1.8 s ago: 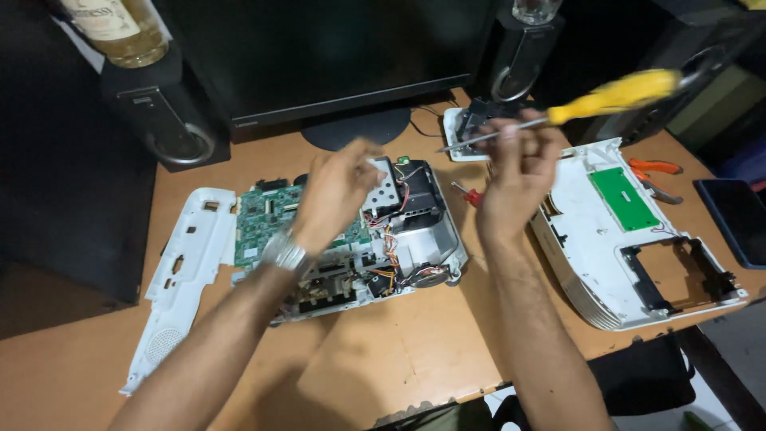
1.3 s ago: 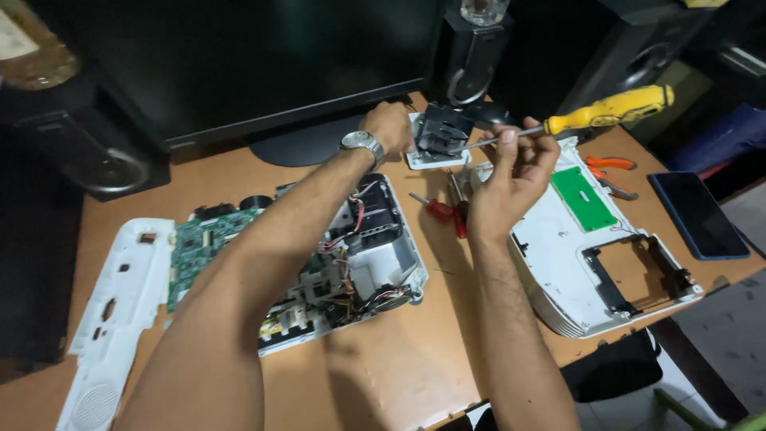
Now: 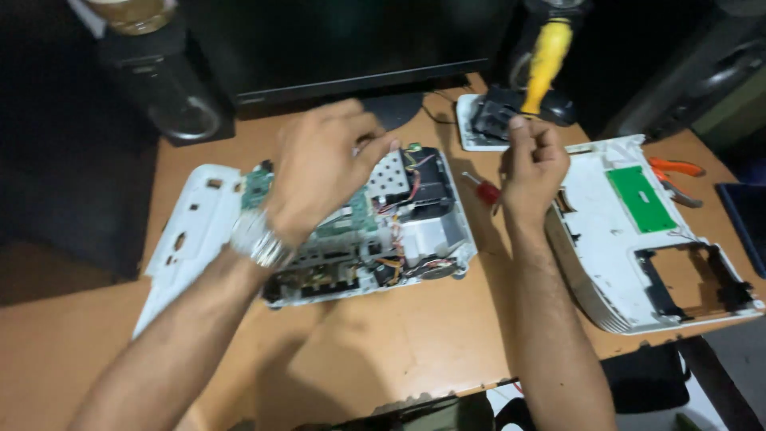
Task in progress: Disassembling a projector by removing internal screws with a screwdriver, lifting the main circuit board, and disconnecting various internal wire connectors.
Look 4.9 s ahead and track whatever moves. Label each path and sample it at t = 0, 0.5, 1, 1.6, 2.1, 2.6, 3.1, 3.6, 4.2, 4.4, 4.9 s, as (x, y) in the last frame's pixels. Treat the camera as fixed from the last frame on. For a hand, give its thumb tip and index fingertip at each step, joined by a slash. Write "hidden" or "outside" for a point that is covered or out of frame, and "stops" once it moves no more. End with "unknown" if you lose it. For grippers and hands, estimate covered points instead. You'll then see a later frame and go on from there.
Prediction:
yellow-handled screwdriver: (534, 98) (532, 108) (481, 154) (464, 195) (465, 192) (469, 185) (590, 164) (438, 292) (324, 370) stops
left hand: (392, 140)/(378, 142) (214, 224)/(209, 231) (200, 243)/(213, 255) (204, 232)/(219, 253) (214, 236)/(224, 242) (219, 234)/(229, 238) (225, 237)/(233, 215) (245, 266)/(231, 200) (259, 267)/(242, 202) stops
right hand: (519, 120)/(515, 130) (519, 130)/(500, 126) (472, 170)/(480, 181) (464, 211)/(468, 210) (459, 210)/(467, 203) (468, 195)/(475, 197) (587, 169)/(578, 182) (433, 303)/(449, 265) (321, 380)/(318, 339) stops

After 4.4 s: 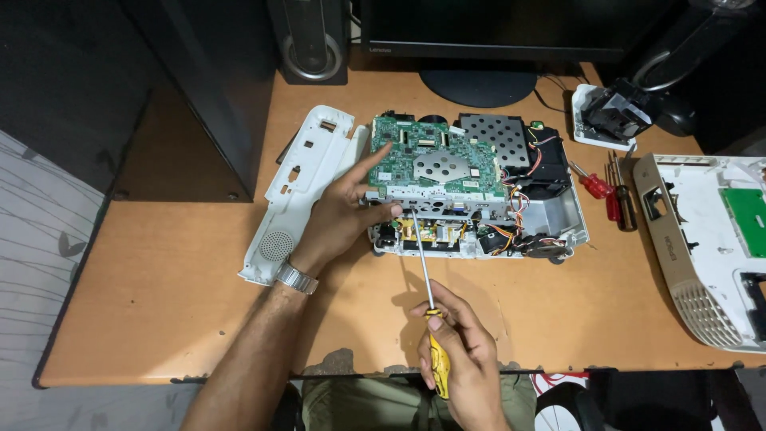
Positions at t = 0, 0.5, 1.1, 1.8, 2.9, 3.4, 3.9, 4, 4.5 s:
yellow-handled screwdriver: (433, 316) (434, 316) (434, 318) (425, 325) (438, 317) (427, 319) (421, 318) stops
left hand: (403, 207)/(389, 144) (403, 206)/(394, 147) (404, 207)/(399, 152) (403, 205)/(412, 189) stops
right hand: (432, 322)/(429, 284) (433, 322)/(430, 285) (437, 316)/(423, 287) (425, 306)/(407, 278) (432, 276)/(409, 268) (416, 269)/(419, 272) (413, 263)/(410, 270) (411, 257)/(413, 270) (412, 258)/(399, 270)

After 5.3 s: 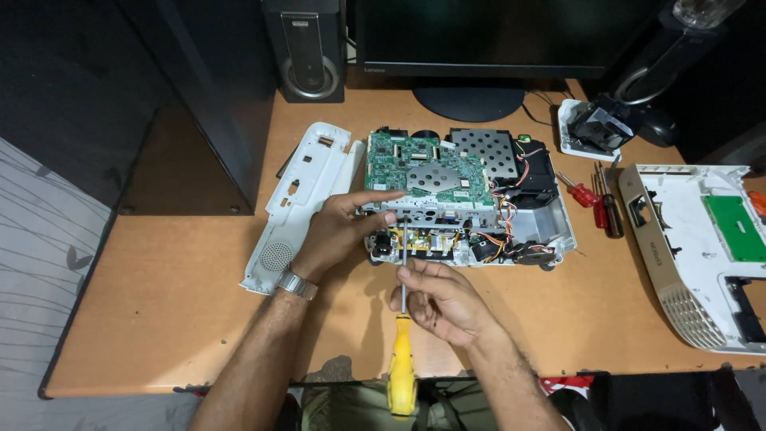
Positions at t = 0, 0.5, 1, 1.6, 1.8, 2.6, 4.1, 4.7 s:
yellow-handled screwdriver: (403, 323) (403, 324) (402, 323) (412, 332) (420, 340) (462, 337) (624, 221) (617, 236)
left hand: (397, 216)/(405, 189) (377, 202)/(400, 190) (380, 206)/(405, 194) (373, 197)/(385, 173) (341, 172)/(347, 160) (463, 211)/(471, 214) (572, 126)/(568, 119) (590, 124)/(597, 136)
right hand: (401, 270)/(394, 277) (403, 271)/(393, 276) (402, 271)/(393, 273) (405, 284)/(405, 286) (410, 289)/(413, 294) (452, 282)/(458, 293) (657, 176)/(640, 181) (634, 186)/(612, 195)

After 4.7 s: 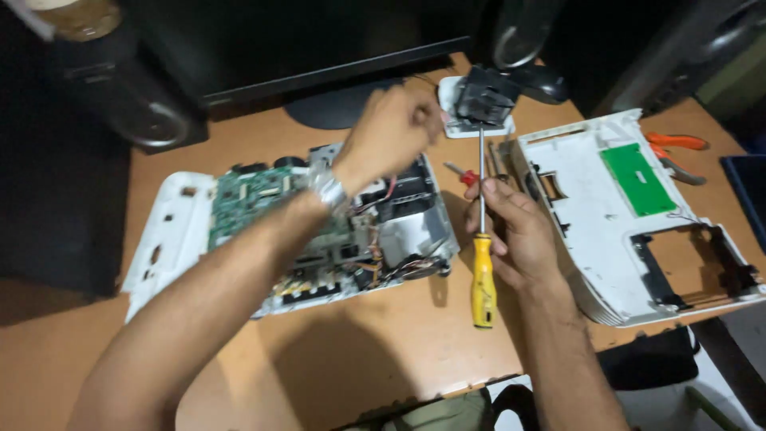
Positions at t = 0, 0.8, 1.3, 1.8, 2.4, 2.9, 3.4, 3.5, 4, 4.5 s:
yellow-handled screwdriver: (482, 242) (366, 367) (366, 363) (367, 360) (369, 363) (356, 366) (358, 375) (362, 372) (355, 365) (333, 367)
left hand: (430, 123)/(442, 134) (299, 277)/(295, 238) (305, 252)/(322, 221) (310, 256)/(319, 224) (316, 259)/(320, 225) (317, 258)/(324, 223) (320, 259)/(326, 223) (320, 260)/(325, 223) (316, 260)/(321, 224) (310, 264)/(317, 224)
right hand: (487, 183)/(469, 197) (358, 373)/(346, 349) (357, 368)/(345, 343) (360, 366)/(347, 340) (371, 355)/(346, 341) (329, 368)/(341, 364) (336, 358)/(354, 362) (336, 350)/(351, 354) (341, 320)/(334, 331) (332, 330)/(320, 328)

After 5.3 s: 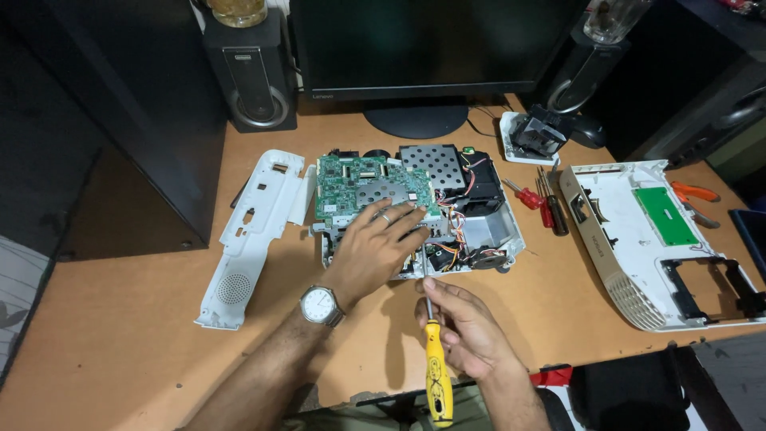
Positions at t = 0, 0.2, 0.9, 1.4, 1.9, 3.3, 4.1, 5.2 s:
yellow-handled screwdriver: (432, 329) (423, 331) (433, 331) (431, 328) (445, 331) (562, 225) (564, 209) (530, 243)
left hand: (411, 241)/(427, 231) (415, 239)/(426, 232) (412, 238)/(427, 231) (411, 236)/(423, 231) (413, 239)/(420, 234) (514, 143)/(519, 141) (516, 147)/(508, 131) (345, 185)/(356, 187)
right hand: (425, 283)/(420, 292) (427, 292)/(408, 291) (425, 285)/(425, 297) (422, 285)/(421, 295) (425, 283)/(433, 306) (510, 201)/(507, 205) (509, 200)/(505, 205) (515, 206)/(512, 200)

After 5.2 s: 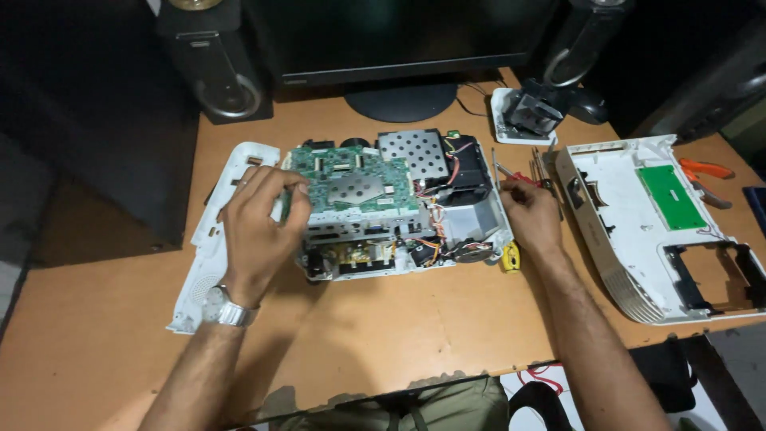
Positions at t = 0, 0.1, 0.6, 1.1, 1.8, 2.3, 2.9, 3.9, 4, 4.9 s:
green main circuit board with metal port bracket: (353, 189) (353, 189) (350, 187) (353, 187) (350, 189) (350, 190) (355, 181) (339, 170) (341, 167) (306, 168)
dark-handled screwdriver: (546, 182) (546, 182) (546, 182) (546, 182) (547, 186) (541, 190) (564, 157) (446, 174) (449, 172) (400, 246)
left hand: (297, 185)/(308, 187) (277, 185)/(290, 182) (270, 198)/(272, 186) (297, 200)/(281, 177) (292, 199)/(279, 178) (301, 203)/(290, 182) (306, 205)/(299, 188) (250, 214)/(294, 190) (228, 207)/(305, 171) (305, 212)/(273, 254)
right hand: (500, 194)/(497, 187) (497, 197)/(497, 188) (493, 198)/(499, 188) (489, 202)/(496, 194) (545, 191)/(555, 167) (536, 194)/(552, 190) (556, 167)/(564, 158) (411, 185)/(416, 175) (416, 183)/(419, 174) (387, 265)/(387, 222)

